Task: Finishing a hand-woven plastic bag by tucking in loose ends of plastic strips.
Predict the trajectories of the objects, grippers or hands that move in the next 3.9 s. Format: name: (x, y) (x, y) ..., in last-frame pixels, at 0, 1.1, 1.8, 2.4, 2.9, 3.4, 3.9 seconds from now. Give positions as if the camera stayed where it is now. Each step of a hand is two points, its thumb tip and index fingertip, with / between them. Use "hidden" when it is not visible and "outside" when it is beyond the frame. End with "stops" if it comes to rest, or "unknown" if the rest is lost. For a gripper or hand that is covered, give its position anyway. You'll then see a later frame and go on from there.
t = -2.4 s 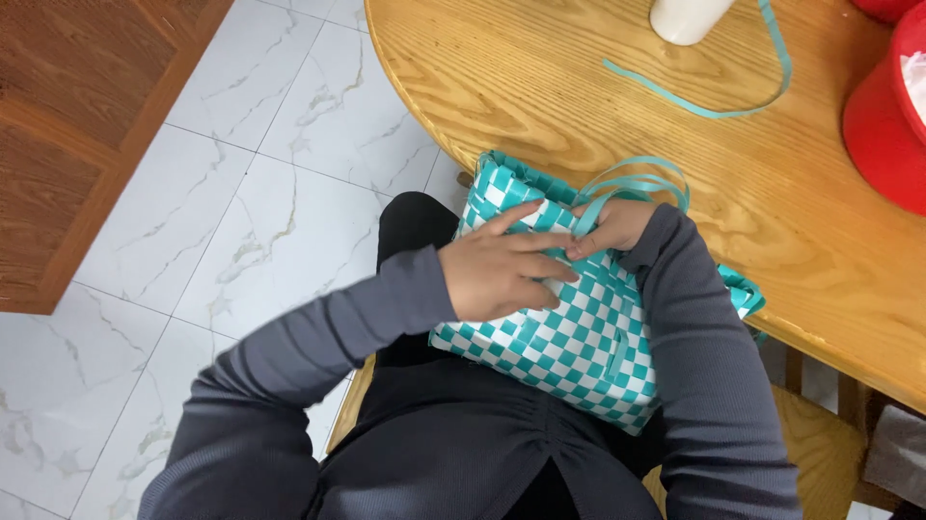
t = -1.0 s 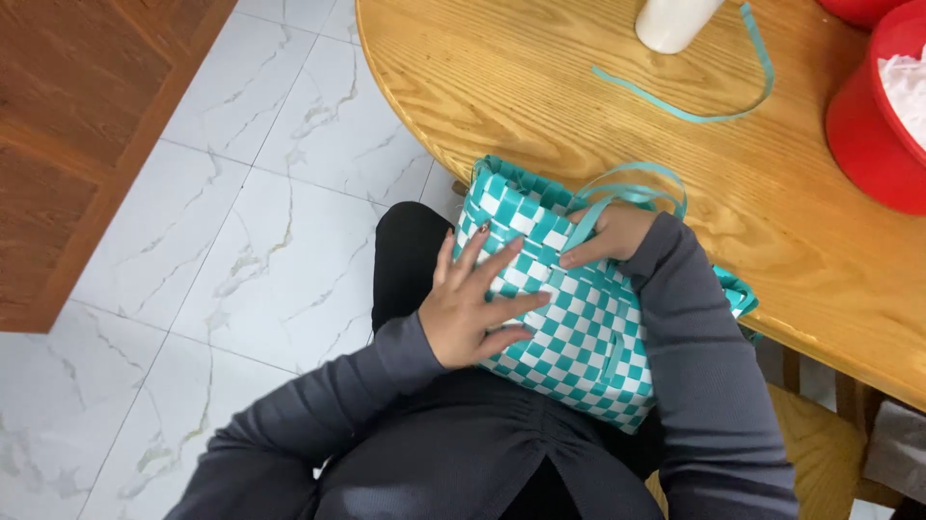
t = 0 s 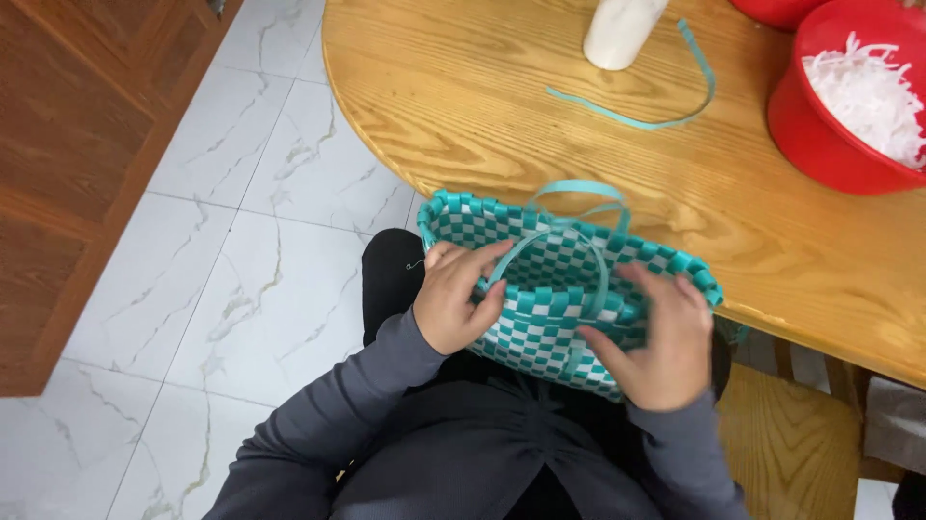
teal and white checkered woven bag: (561, 300) (534, 307) (526, 309) stops
left hand: (504, 283)/(511, 252) (586, 342)/(556, 307) (560, 321)/(554, 320) (565, 305)/(556, 302) (573, 303)/(561, 301) (572, 304)/(560, 302) (562, 311)/(556, 307)
right hand: (584, 326)/(617, 280) (558, 241)/(576, 249) (549, 266)/(574, 264) (553, 268)/(576, 261) stops

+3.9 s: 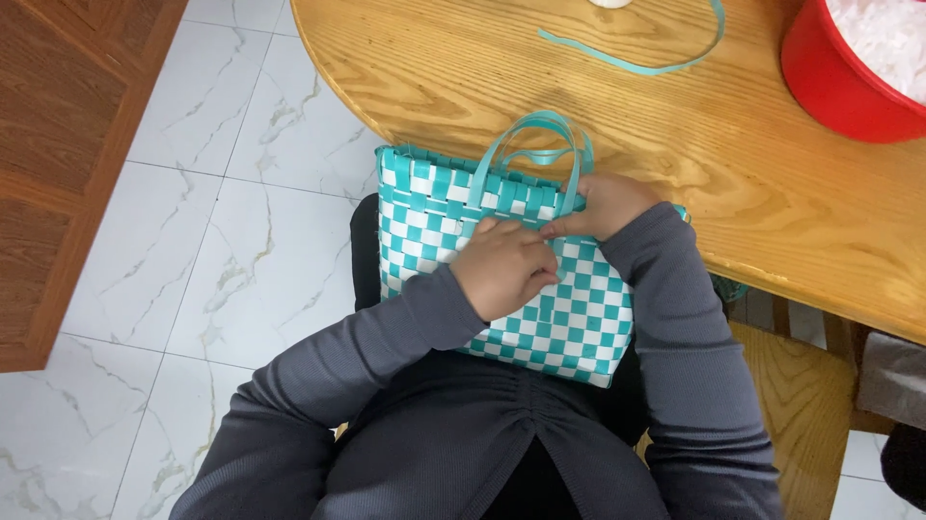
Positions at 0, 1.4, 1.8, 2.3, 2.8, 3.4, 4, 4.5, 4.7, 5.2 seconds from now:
left hand: (555, 275)/(548, 270) (555, 278)/(543, 282) (550, 274)/(543, 271) (550, 275)/(540, 277) (553, 267)/(546, 270) (593, 275)/(580, 282) (559, 282)/(555, 287) (558, 282)/(552, 285) (560, 283)/(553, 287) (563, 270)/(554, 279)
right hand: (550, 232)/(576, 222) (543, 231)/(574, 222) (546, 232)/(580, 223) (547, 231)/(578, 222) (570, 239)/(594, 198) (562, 352)/(609, 222) (542, 342)/(572, 261) (541, 337)/(570, 255) stops

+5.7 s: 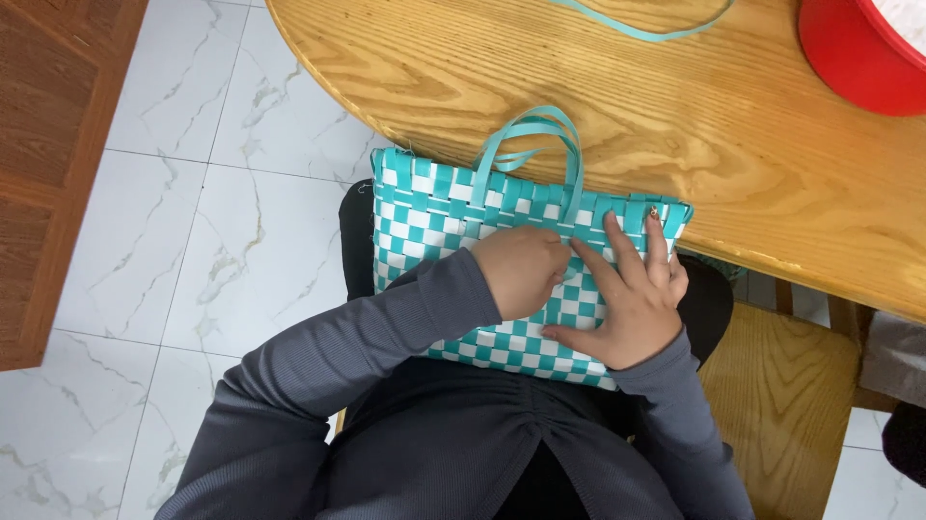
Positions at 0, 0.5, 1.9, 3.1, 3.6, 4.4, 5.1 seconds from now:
left hand: (559, 270)/(552, 276) (563, 266)/(551, 273) (559, 269)/(548, 277) (540, 255)/(544, 255) (545, 253)/(548, 258) (541, 253)/(549, 249) (546, 258)/(542, 262)
right hand: (543, 330)/(574, 245) (541, 331)/(572, 245) (543, 329)/(574, 245) (556, 267)/(563, 264) (548, 269)/(561, 265) (556, 264)/(563, 262) (558, 262)/(572, 265)

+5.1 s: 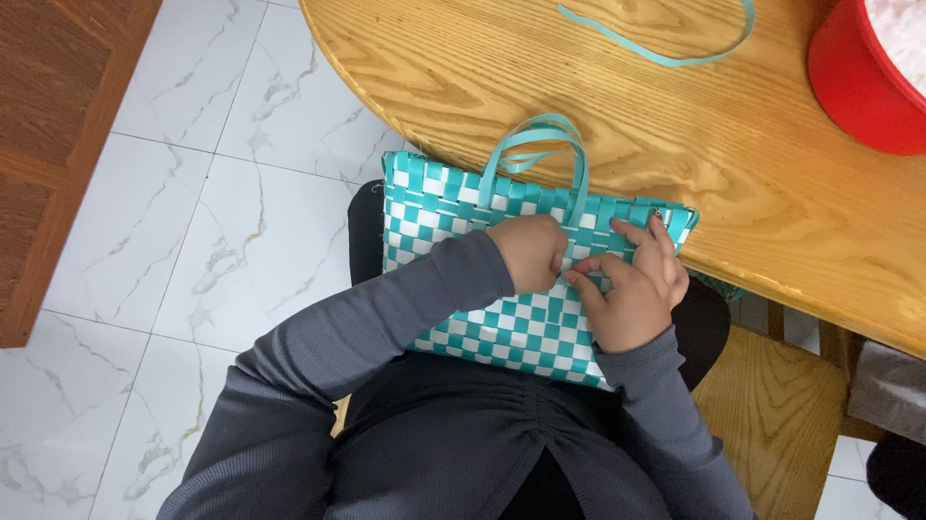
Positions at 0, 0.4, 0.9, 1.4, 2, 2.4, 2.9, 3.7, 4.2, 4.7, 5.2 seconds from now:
teal and white checkered woven bag: (527, 274) (527, 275) (527, 275) (525, 273) (525, 272) (524, 270) (526, 270) (525, 271) (527, 269) (515, 269) (554, 285)
left hand: (556, 268)/(551, 271) (555, 271)/(551, 275) (558, 272)/(554, 277) (555, 270)/(551, 274) (548, 267)/(555, 270) (546, 269)/(559, 268) (556, 314)/(557, 294) (556, 324)/(549, 311) (554, 326)/(548, 313) (414, 229)/(361, 177) (416, 282)/(394, 187)
right hand: (569, 271)/(582, 276) (568, 274)/(578, 277) (569, 271)/(578, 276) (565, 271)/(575, 274) (559, 283)/(567, 281) (565, 281)/(566, 280) (582, 274)/(558, 262) (580, 275)/(553, 262) (578, 279)/(564, 255) (602, 327)/(661, 273) (677, 388)/(728, 292)

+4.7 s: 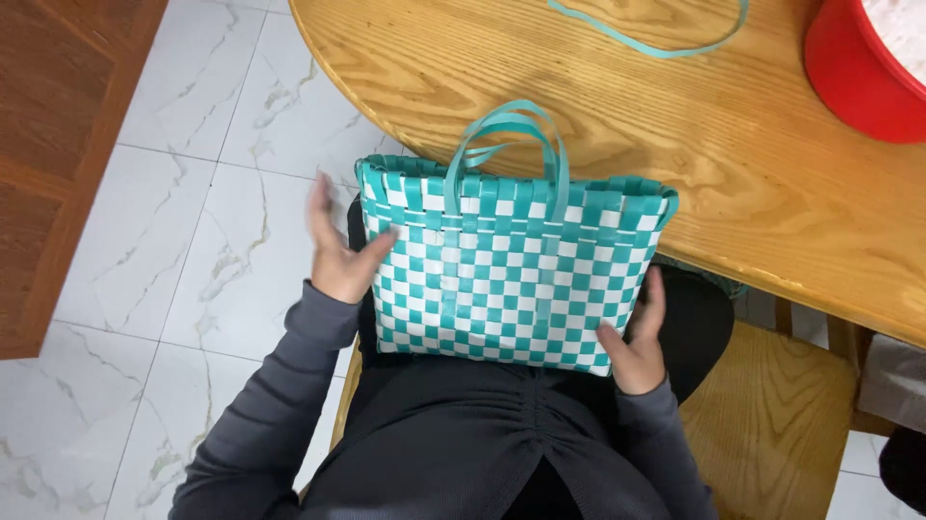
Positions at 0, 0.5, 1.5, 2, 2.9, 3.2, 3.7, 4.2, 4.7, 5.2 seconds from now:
teal and white checkered woven bag: (509, 270) (546, 285) (534, 305) (528, 305) (526, 305) (523, 302) (527, 290) stops
left hand: (407, 233)/(354, 182) (406, 286)/(385, 191) (571, 344)/(590, 350) (546, 368)/(573, 370) (537, 372)/(560, 366) (548, 354)/(572, 348) (553, 342)/(578, 329) (554, 244)/(575, 257) (555, 312)/(557, 303) (571, 298)/(568, 297)
right hand: (599, 326)/(657, 271) (671, 386)/(721, 289) (603, 426)/(677, 318) (596, 425)/(668, 314) (598, 422)/(668, 314) (595, 417)/(666, 311) (598, 402)/(668, 300) (589, 398)/(655, 291) (593, 393)/(650, 292) (595, 386)/(649, 291)

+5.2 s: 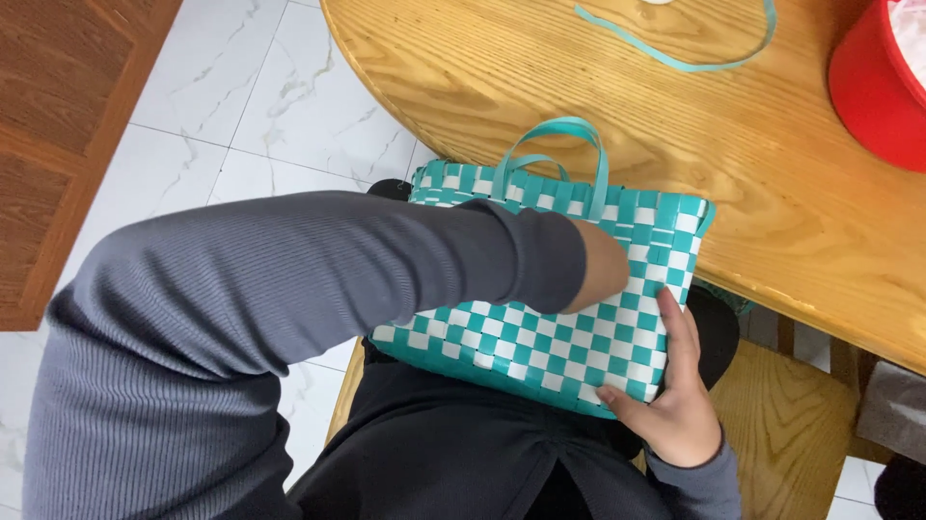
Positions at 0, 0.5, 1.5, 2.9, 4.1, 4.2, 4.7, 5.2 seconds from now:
left hand: (581, 299)/(578, 298) (561, 308)/(564, 305) (600, 312)/(590, 279) (456, 262)/(417, 182) (459, 264)/(423, 190) (458, 264)/(422, 191) (459, 262)/(423, 190) (512, 286)/(523, 254)
right hand: (603, 386)/(664, 294) (602, 372)/(657, 286) (597, 366)/(660, 271) (619, 332)/(649, 292) (589, 331)/(588, 319) (587, 330)/(587, 322) (589, 336)/(591, 336) (599, 334)/(597, 327)

